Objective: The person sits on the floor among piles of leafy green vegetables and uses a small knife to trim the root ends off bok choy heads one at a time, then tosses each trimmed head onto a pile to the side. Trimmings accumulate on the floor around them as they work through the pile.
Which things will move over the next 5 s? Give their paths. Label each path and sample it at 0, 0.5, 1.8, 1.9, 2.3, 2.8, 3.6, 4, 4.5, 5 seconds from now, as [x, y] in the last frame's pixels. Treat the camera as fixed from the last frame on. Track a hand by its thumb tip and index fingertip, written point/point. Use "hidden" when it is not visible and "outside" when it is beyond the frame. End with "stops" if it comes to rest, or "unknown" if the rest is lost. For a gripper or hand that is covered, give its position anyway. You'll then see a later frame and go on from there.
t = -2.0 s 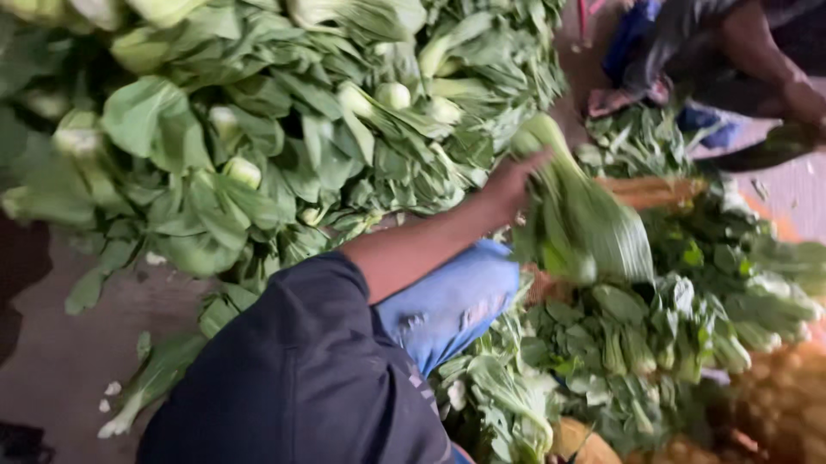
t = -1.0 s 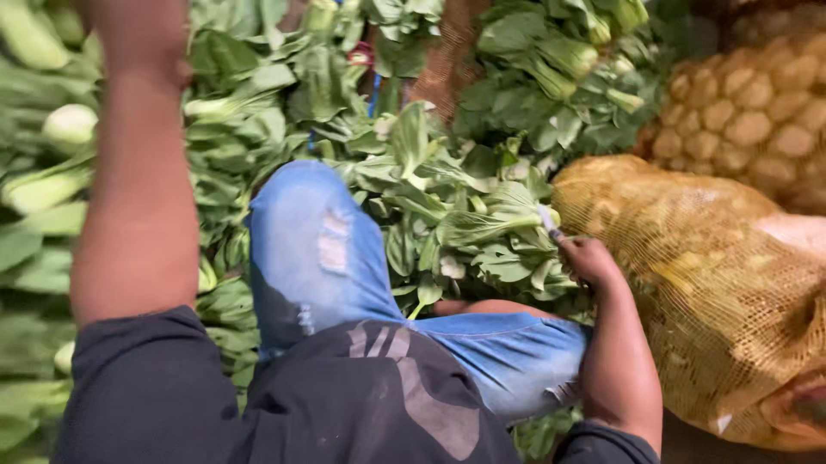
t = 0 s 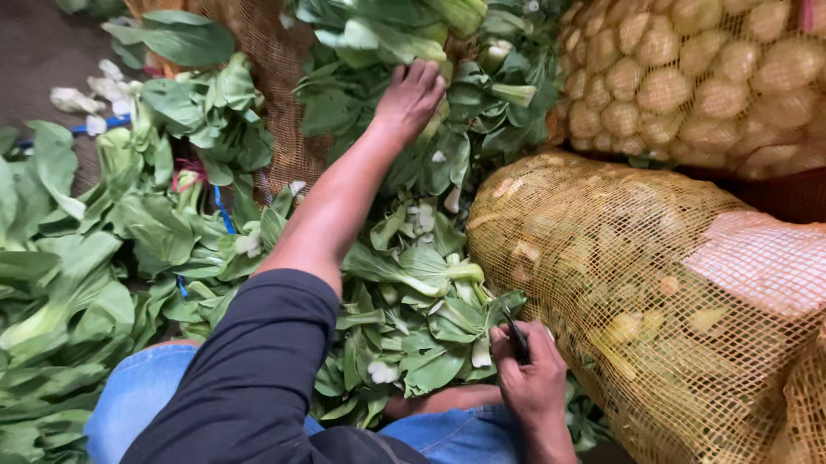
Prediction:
small black-handled knife: [516, 338] [524, 363] [388, 409] [387, 408] [392, 409] [437, 402] [478, 433] [435, 457] outside outside
thick bok choy head with holey leaves: [423, 71] [320, 155] [375, 335] [375, 336] [374, 348] [362, 337] [354, 304] [344, 297] [370, 327] outside
left hand: [433, 97]/[447, 67] [322, 238]/[258, 161] [342, 432]/[309, 396] [337, 437]/[309, 401] [336, 454]/[305, 423] [343, 438]/[294, 418] [334, 415]/[315, 380] [331, 418]/[303, 385] outside [181, 370]/[200, 348]
right hand: [497, 332]/[509, 325] [506, 361]/[513, 339] [384, 409]/[387, 396] [386, 408]/[390, 397] [389, 408]/[394, 399] [412, 405]/[415, 384] [458, 418]/[469, 403] [349, 408]/[380, 358] outside/[379, 435] outside

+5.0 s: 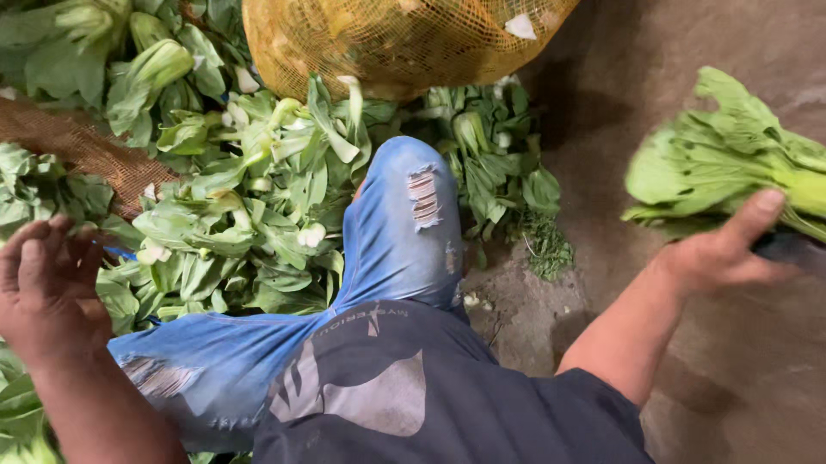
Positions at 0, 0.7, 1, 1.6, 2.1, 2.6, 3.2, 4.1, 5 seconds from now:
small black-handled knife: [794, 251] [541, 137] [288, 110] [317, 94] [302, 141] [275, 244] [309, 215] [351, 115] [265, 92]
slender bok choy head: [152, 75] [152, 75] [152, 75] [174, 54] [150, 186] [216, 251] [227, 265] [217, 210] [205, 191]
ragged bok choy leaf with long stalk: hidden hidden hidden hidden hidden hidden hidden [329, 192] [324, 156]
left hand: [34, 247]/[39, 231] [98, 188]/[87, 177] [139, 126]/[110, 111] [176, 66]/[151, 34] [194, 182]/[98, 168] [221, 256]/[148, 234] [246, 263]/[149, 245] [238, 214]/[191, 186] [239, 216]/[169, 200]
right hand: [745, 189]/[792, 191] [476, 110]/[477, 97] [262, 122]/[254, 105] [289, 114]/[286, 99] [287, 147]/[276, 131] [298, 237]/[270, 224] [317, 212]/[306, 207] [323, 162]/[325, 143] [277, 151]/[273, 107]

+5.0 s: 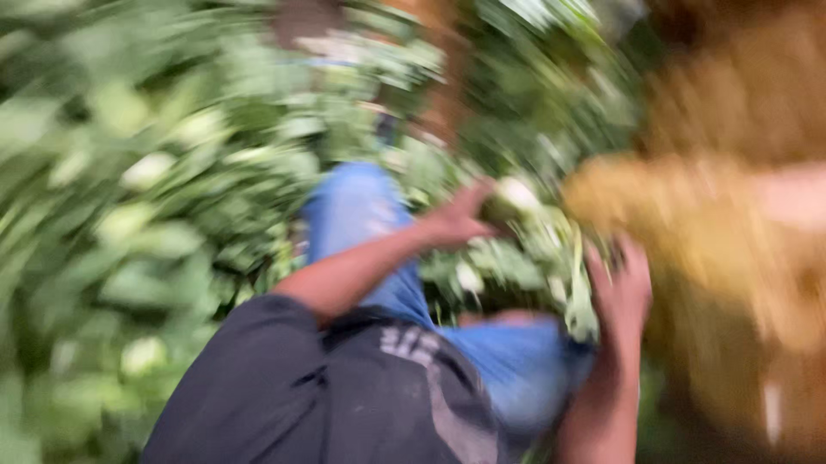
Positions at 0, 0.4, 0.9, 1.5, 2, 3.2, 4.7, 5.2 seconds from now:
small black-handled knife: [602, 219] [585, 193] [618, 220] [608, 235] [601, 241] [569, 269] [580, 193] [663, 210]
slender bok choy head: [512, 204] outside hidden hidden hidden hidden hidden hidden
green bok choy head: hidden hidden hidden [566, 65] [556, 108] [547, 271] outside hidden
ragged bok choy leaf with long stalk: [577, 277] [564, 256] [551, 235] stops
left hand: [505, 233]/[496, 183] [196, 30]/[204, 37] unknown
right hand: [588, 251]/[614, 236] [542, 182]/[561, 188] [597, 224]/[606, 210] [585, 224]/[590, 214] [590, 234]/[598, 221] [562, 276]/[563, 265] [542, 198]/[550, 185] [615, 202]/[623, 190]

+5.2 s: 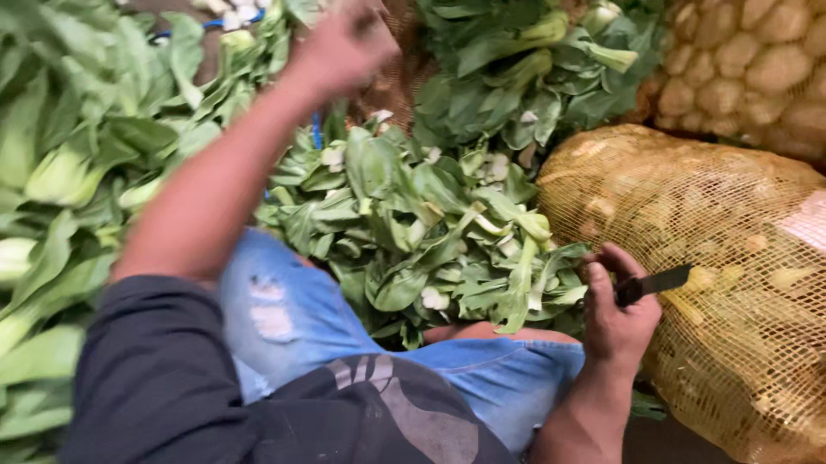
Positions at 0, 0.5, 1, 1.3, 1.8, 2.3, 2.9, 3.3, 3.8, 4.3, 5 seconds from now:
small black-handled knife: [652, 284] [624, 299] [615, 315] [591, 308] [520, 353] [486, 365] [520, 340] [520, 356] [505, 376] [509, 350] [582, 351]
long pale bok choy head: [523, 75] [526, 76] [516, 113] [506, 235] [472, 300] [464, 311] [459, 320] [456, 306] [463, 295] [452, 316] [511, 318]
left hand: [385, 50]/[370, 9] [512, 94]/[532, 34] [504, 130]/[515, 102] [455, 276]/[503, 227] [457, 368]/[489, 302] [444, 368]/[474, 321] [440, 378]/[468, 332] [438, 366]/[466, 320] [448, 349]/[478, 299] [443, 365]/[480, 316] [474, 286]/[467, 279]
right hand: [594, 266]/[606, 244] [577, 276]/[586, 258] [577, 304]/[585, 286] [540, 314]/[566, 271] [467, 354]/[493, 311] [500, 379]/[507, 353] [516, 348]/[521, 328] [463, 364]/[490, 320] [510, 378]/[525, 357] [510, 360]/[514, 338] [528, 352]/[523, 328]

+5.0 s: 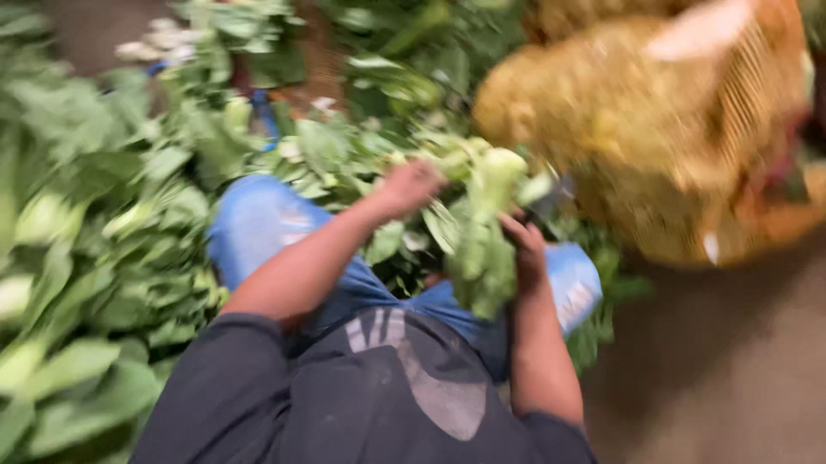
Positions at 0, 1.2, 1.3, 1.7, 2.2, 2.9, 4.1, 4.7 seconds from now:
small black-handled knife: [549, 200] [510, 120] [543, 125] [542, 141] [546, 160] [501, 182] [468, 221] [468, 223]
small bok choy head: [407, 85] [407, 85] [407, 85] [407, 85] [419, 100] [475, 162] [448, 198] [442, 205]
right hand: [507, 218]/[498, 206] [484, 136]/[485, 124] [514, 143]/[513, 129] [518, 144]/[521, 132] [522, 159]/[525, 150] [483, 183]/[512, 147] [480, 237]/[482, 212] [472, 226]/[469, 216]

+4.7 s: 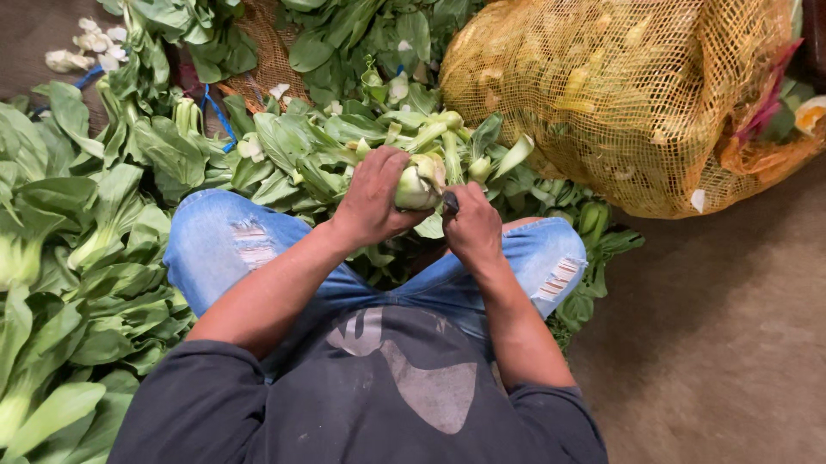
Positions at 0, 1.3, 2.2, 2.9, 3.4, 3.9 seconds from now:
small black-handled knife: [447, 200] [452, 182] [433, 191] hidden hidden [490, 124]
small bok choy head: [416, 186] [388, 160] [400, 187] [128, 80] hidden hidden
left hand: [428, 212]/[410, 156] [398, 195]/[392, 132] [406, 224]/[408, 161] [99, 69]/[116, 46] unknown
right hand: [451, 202]/[447, 192] [456, 193]/[463, 149] [453, 189]/[448, 173] [465, 115]/[466, 111] [419, 109]/[424, 102] [496, 136]/[509, 147]

